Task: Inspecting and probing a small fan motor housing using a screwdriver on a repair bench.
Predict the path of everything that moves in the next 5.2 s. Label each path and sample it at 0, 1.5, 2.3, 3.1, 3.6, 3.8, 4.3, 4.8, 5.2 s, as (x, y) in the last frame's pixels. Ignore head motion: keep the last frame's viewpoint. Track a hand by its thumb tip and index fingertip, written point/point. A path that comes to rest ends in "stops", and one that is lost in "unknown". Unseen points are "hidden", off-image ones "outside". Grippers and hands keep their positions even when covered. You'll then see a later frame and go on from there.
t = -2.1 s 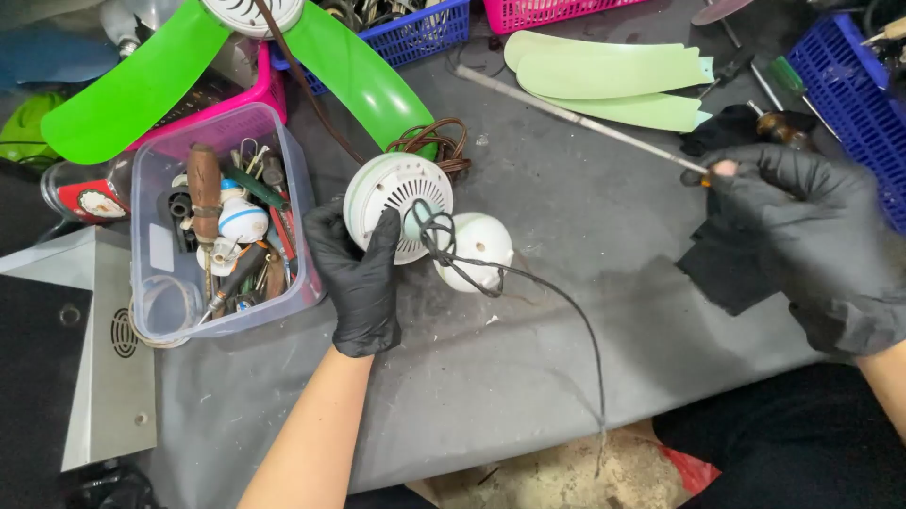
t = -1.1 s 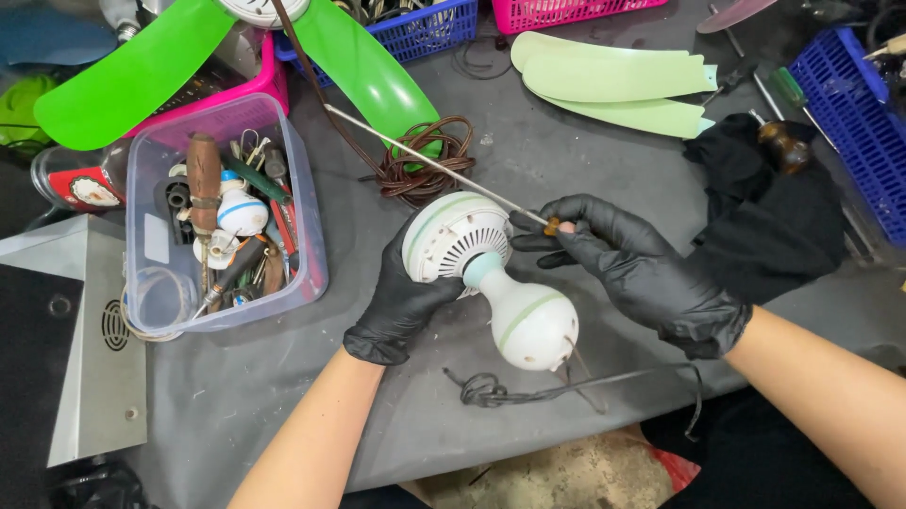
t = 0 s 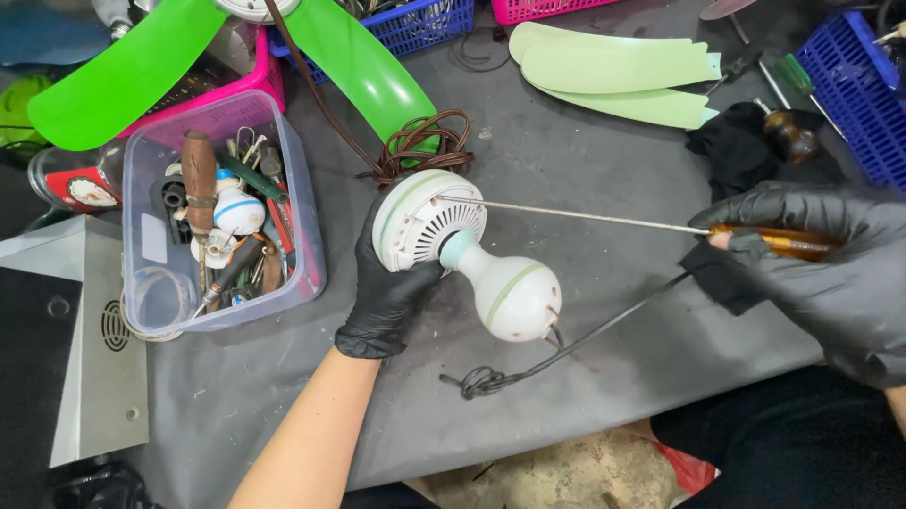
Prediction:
white fan motor housing with black cord: (457, 250) (437, 238) (441, 241) (435, 241) (434, 244) (433, 245) (435, 254) (432, 250) (436, 259)
long screwdriver with amber handle: (651, 225) (561, 244) (574, 254) (571, 246) (564, 260) (570, 252) (561, 260) (563, 262) (552, 264)
left hand: (449, 255)/(410, 185) (437, 237)/(390, 180) (444, 249)/(391, 173) (433, 243)/(394, 164) (435, 244)/(398, 167) (425, 246)/(391, 175) (394, 209)/(410, 175) (389, 221)/(402, 174) (399, 235)/(414, 190)
right hand: (710, 227)/(710, 223) (608, 262)/(593, 269) (612, 259)/(614, 294) (616, 249)/(636, 280) (617, 292)/(600, 260) (631, 270)/(623, 258) (609, 283)/(594, 275) (616, 280)/(594, 283) (612, 299)/(591, 271)

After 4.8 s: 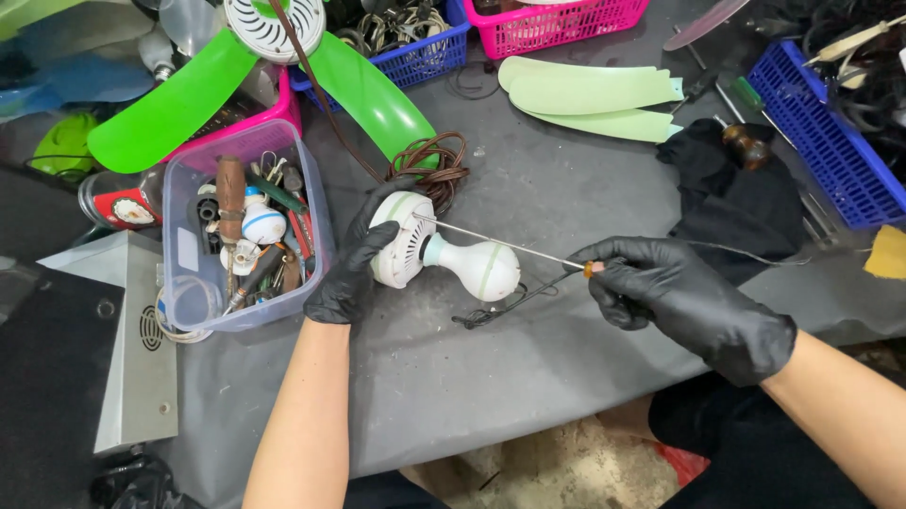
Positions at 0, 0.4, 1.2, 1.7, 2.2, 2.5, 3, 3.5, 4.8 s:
long screwdriver with amber handle: (546, 256) (538, 260) (545, 271) (554, 254) (545, 262) (546, 262) (546, 262) (557, 256) (588, 235)
left hand: (395, 225)/(406, 186) (404, 237)/(417, 199) (396, 230)/(413, 199) (399, 229)/(411, 195) (403, 229)/(419, 200) (393, 231)/(406, 200) (400, 234)/(412, 200) (394, 233)/(414, 199) (391, 227)/(410, 189)
right hand: (592, 269)/(574, 273) (591, 288)/(573, 264) (580, 272)/(584, 313) (609, 260)/(596, 267) (588, 285)/(578, 279) (607, 265)/(582, 265) (588, 281)/(573, 268) (612, 257)/(591, 250) (640, 251)/(631, 229)

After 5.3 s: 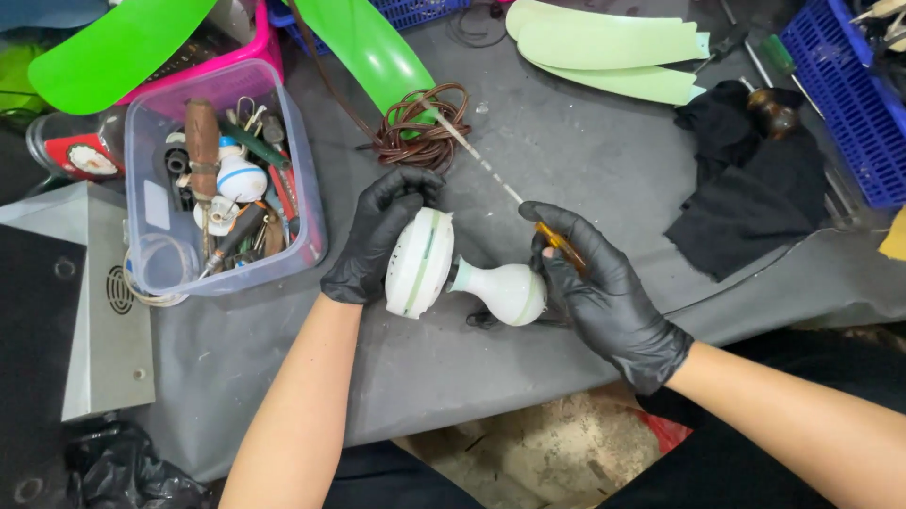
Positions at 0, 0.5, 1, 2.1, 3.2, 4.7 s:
white fan motor housing with black cord: (456, 276) (458, 262) (466, 246) (438, 235) (427, 216) (425, 213)
long screwdriver with amber handle: (514, 195) (482, 198) (503, 187) (600, 229) (547, 244) (545, 229)
left hand: (420, 194)/(436, 182) (417, 195)/(435, 166) (438, 237)/(440, 163) (387, 211)/(413, 163) (412, 196)/(407, 151) (392, 173)/(391, 136)
right hand: (542, 247)/(526, 206) (476, 285)/(477, 250) (502, 246)/(499, 231) (656, 259)/(661, 234) (600, 280)/(595, 248) (581, 230)/(586, 264)

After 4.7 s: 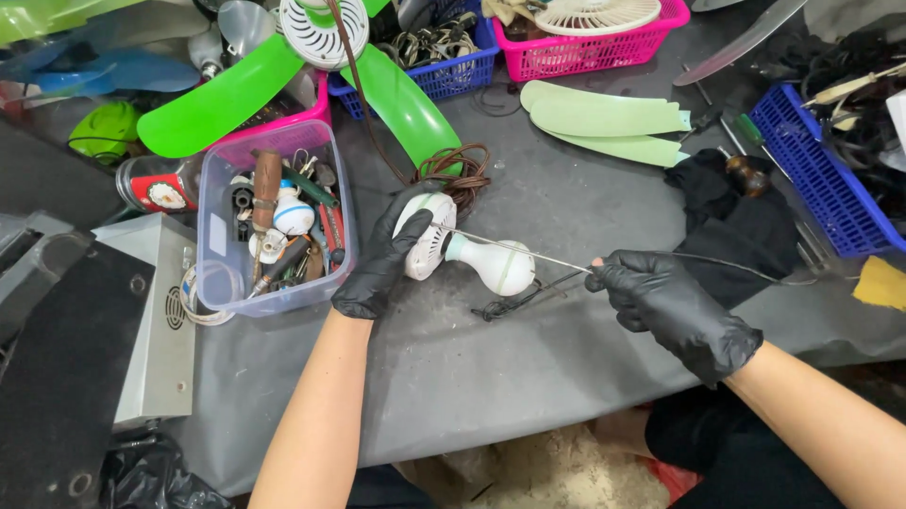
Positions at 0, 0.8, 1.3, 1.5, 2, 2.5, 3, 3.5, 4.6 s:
white fan motor housing with black cord: (456, 246) (456, 249) (455, 247) (451, 243) (455, 250) (480, 262) (481, 290) (488, 268) (470, 288)
long screwdriver with amber handle: (559, 262) (559, 269) (567, 266) (559, 260) (619, 209) (539, 201) (519, 237) (547, 209) (577, 197)
left hand: (431, 211)/(431, 181) (439, 212)/(434, 181) (421, 211)/(429, 186) (418, 210)/(426, 183) (422, 222)/(426, 193) (435, 221)/(455, 199) (440, 231)/(469, 222) (438, 227)/(464, 212) (422, 230)/(457, 215)
right hand: (590, 264)/(594, 292) (579, 286)/(573, 278) (604, 271)/(586, 283) (592, 283)/(579, 256) (659, 221)/(638, 210) (562, 243)/(542, 235) (551, 265)/(524, 264) (579, 235)/(553, 241) (630, 223)/(622, 203)

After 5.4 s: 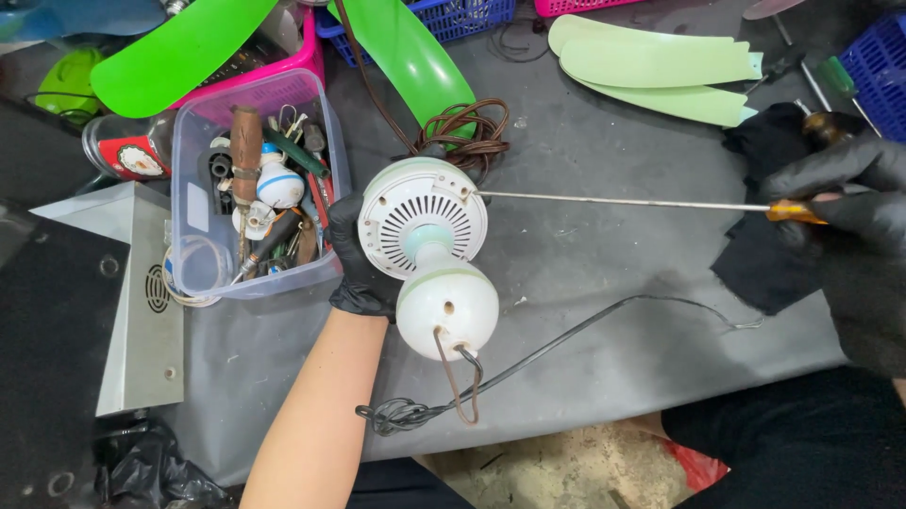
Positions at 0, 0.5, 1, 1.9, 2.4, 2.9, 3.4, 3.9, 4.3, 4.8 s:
white fan motor housing with black cord: (430, 254) (442, 248) (447, 226) (441, 251) (444, 252) (436, 249) (437, 246) (434, 244) (424, 251) (430, 261)
long screwdriver with amber handle: (701, 205) (690, 206) (626, 234) (621, 262) (625, 263) (621, 260) (632, 250) (632, 245) (662, 218) (664, 206)
left hand: (363, 199)/(399, 179) (362, 201)/(406, 169) (362, 211)/(378, 192) (378, 238)/(379, 203) (369, 230)/(401, 195) (365, 226)/(392, 197) (374, 230)/(387, 199) (356, 221)/(387, 181) (348, 209)/(404, 176) (352, 212)/(415, 176)
right hand: (809, 192)/(804, 182) (788, 216)/(769, 200) (689, 266)/(661, 229) (680, 292)/(644, 286) (674, 305)/(657, 263) (668, 279)/(665, 318) (671, 279)/(697, 296) (678, 294)/(679, 261) (725, 241)/(725, 236) (733, 229)/(722, 235)

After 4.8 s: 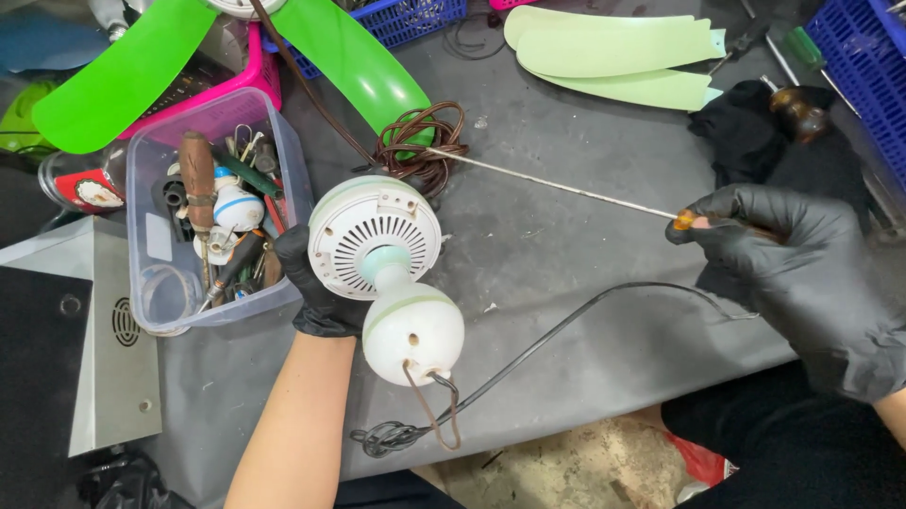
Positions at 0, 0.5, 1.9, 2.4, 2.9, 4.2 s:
white fan motor housing with black cord: (389, 274) (398, 271) (415, 265) (427, 276) stops
long screwdriver with amber handle: (620, 202) (615, 233) (571, 255) (567, 261) (554, 270) (562, 267)
left hand: (302, 232)/(367, 188) (306, 232)/(368, 186) (362, 252)/(388, 189) (371, 266)/(402, 204) (374, 262)/(405, 198) (377, 269)/(410, 203)
right hand: (690, 222)/(680, 229) (691, 252)/(689, 234) (622, 273)/(608, 271) (614, 286)/(603, 261) (601, 285)/(592, 290) (623, 292)/(620, 282)

